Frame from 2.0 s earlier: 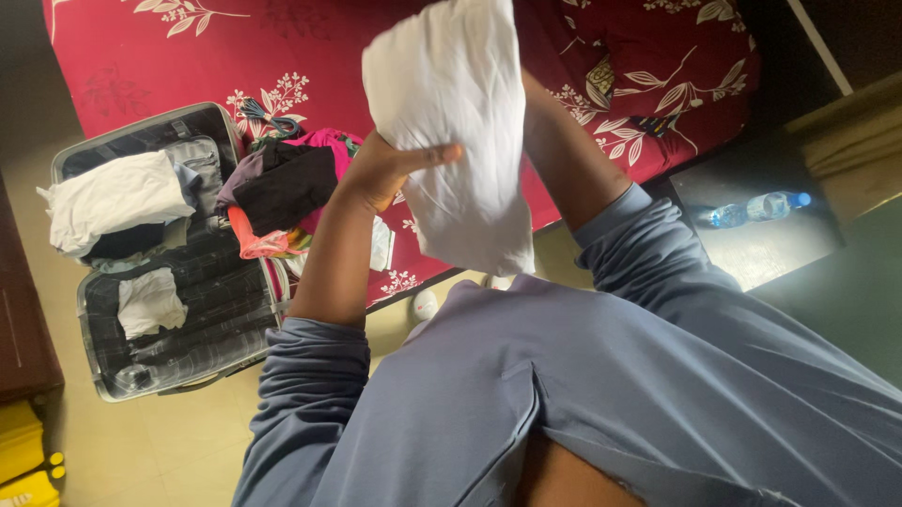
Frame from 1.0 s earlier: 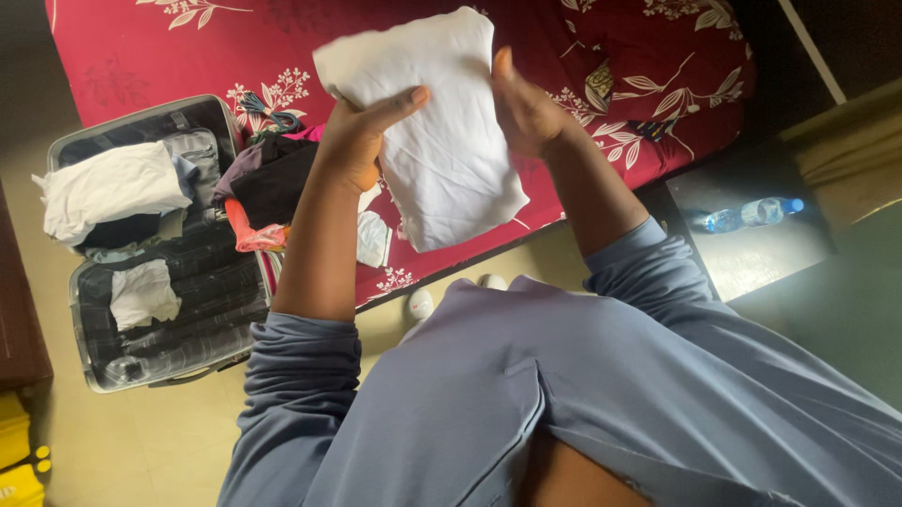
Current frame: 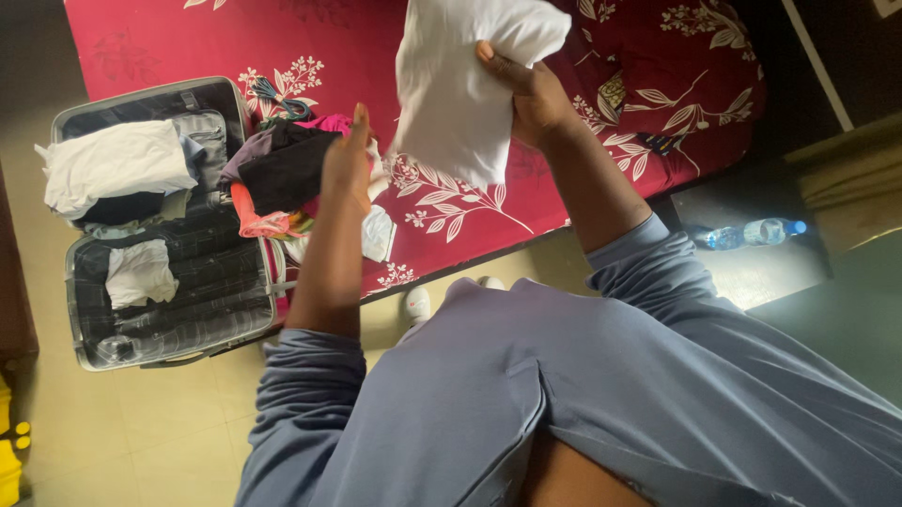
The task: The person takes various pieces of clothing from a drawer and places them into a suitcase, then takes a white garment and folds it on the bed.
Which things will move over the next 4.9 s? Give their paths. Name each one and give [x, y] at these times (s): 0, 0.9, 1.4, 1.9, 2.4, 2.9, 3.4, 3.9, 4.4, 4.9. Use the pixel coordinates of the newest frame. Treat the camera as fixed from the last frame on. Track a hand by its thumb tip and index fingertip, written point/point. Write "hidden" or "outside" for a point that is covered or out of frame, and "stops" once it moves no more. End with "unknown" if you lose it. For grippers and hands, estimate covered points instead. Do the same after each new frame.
white garment with gathered waistband: [462, 82] [408, 145] [407, 149] [411, 142] [418, 138] [412, 135] [420, 170] [366, 161] [309, 135] [276, 131]
left hand: [362, 108]/[381, 138] [306, 136]/[369, 98] [324, 134]/[376, 103] [342, 124]/[385, 97] [360, 112]/[384, 103] [406, 161]/[387, 114] [407, 188]/[401, 153] [366, 180]/[355, 147] [286, 134]/[284, 119] [260, 131]/[238, 105]
right hand: [484, 53]/[466, 42] [439, 160]/[432, 129] [427, 152]/[435, 144] [450, 110]/[438, 106] [441, 147]/[432, 115] [483, 125]/[436, 103] [396, 103]/[401, 118] [358, 90]/[366, 93] [348, 122]/[334, 92] [329, 118]/[330, 107]

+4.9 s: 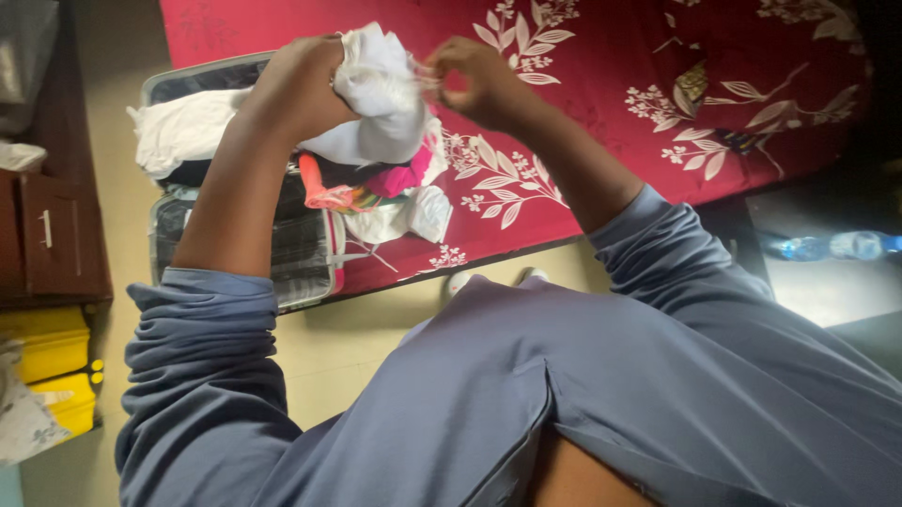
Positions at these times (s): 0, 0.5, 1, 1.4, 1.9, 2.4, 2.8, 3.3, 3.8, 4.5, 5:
white garment with gathered waistband: [378, 101] [358, 114] [346, 126] [384, 138] [395, 155] [399, 167] [399, 174] [393, 165] [406, 158] [447, 168] [428, 201]
left hand: [364, 101]/[346, 73] [346, 112]/[335, 64] [337, 126]/[301, 76] [375, 165]/[335, 124] [366, 181]/[343, 142] [372, 185]/[361, 137] [370, 189]/[362, 142] [357, 189]/[353, 141] [372, 174]/[362, 135] [383, 143]/[395, 129] [370, 211]/[378, 185]
right hand: [429, 92]/[430, 80] [433, 80]/[401, 91] [446, 109]/[430, 145] [463, 87]/[469, 88] [420, 81]/[401, 60] [356, 126]/[346, 114] [333, 130]/[349, 130] [383, 29]/[379, 67] [453, 47]/[398, 116] [451, 148]/[434, 135] [441, 157]/[418, 162]

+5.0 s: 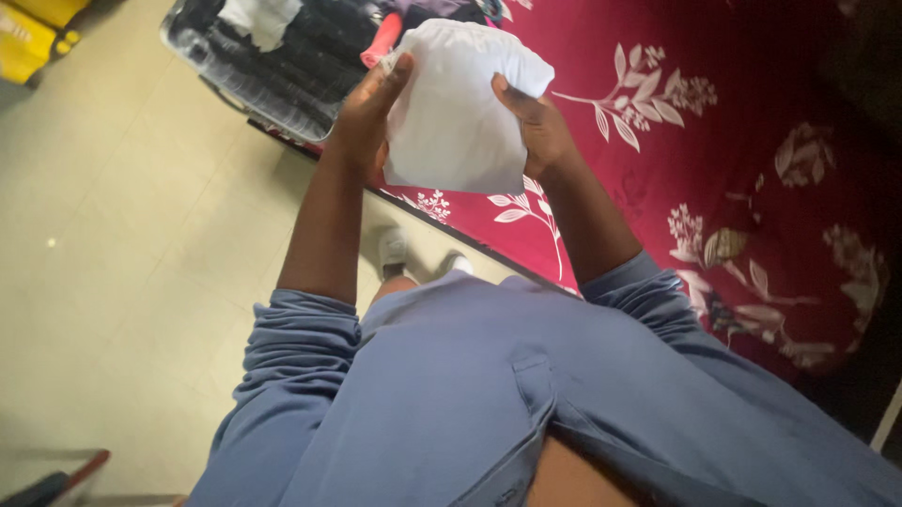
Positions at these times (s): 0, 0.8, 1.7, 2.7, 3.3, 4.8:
white garment with gathered waistband: [457, 108] [244, 106] [47, 79] outside outside [188, 2]
left hand: [404, 62]/[429, 57] [171, 120]/[250, 135] [39, 69]/[71, 67] outside [170, 18]/[178, 11] [187, 43]/[179, 30]
right hand: [499, 81]/[477, 74] [298, 65]/[283, 67] [102, 59]/[107, 48] outside outside [228, 29]/[237, 9]

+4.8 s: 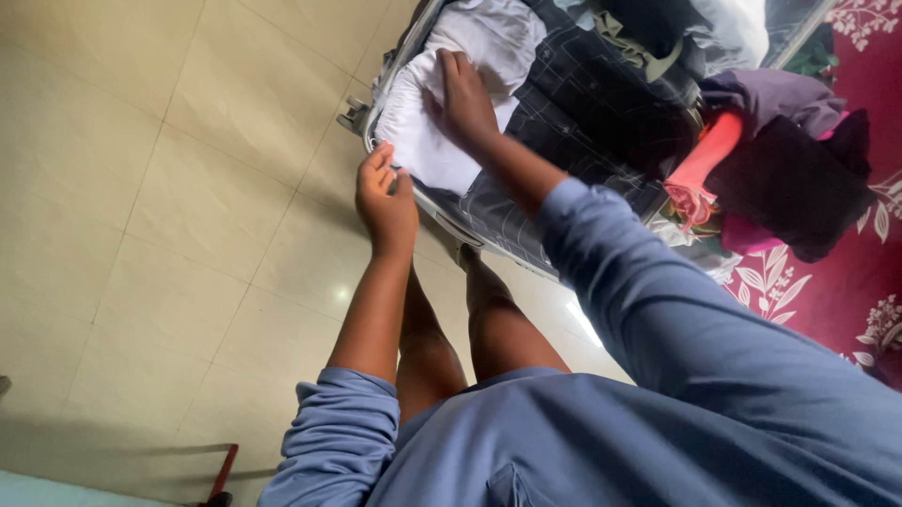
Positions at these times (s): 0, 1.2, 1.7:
white garment with gathered waistband: [430, 124] [462, 126] [470, 138]
left hand: [407, 173]/[389, 145] [436, 186]/[403, 141] [466, 205]/[437, 158]
right hand: [428, 99]/[441, 57] [477, 143]/[491, 151] [471, 178]/[489, 170]

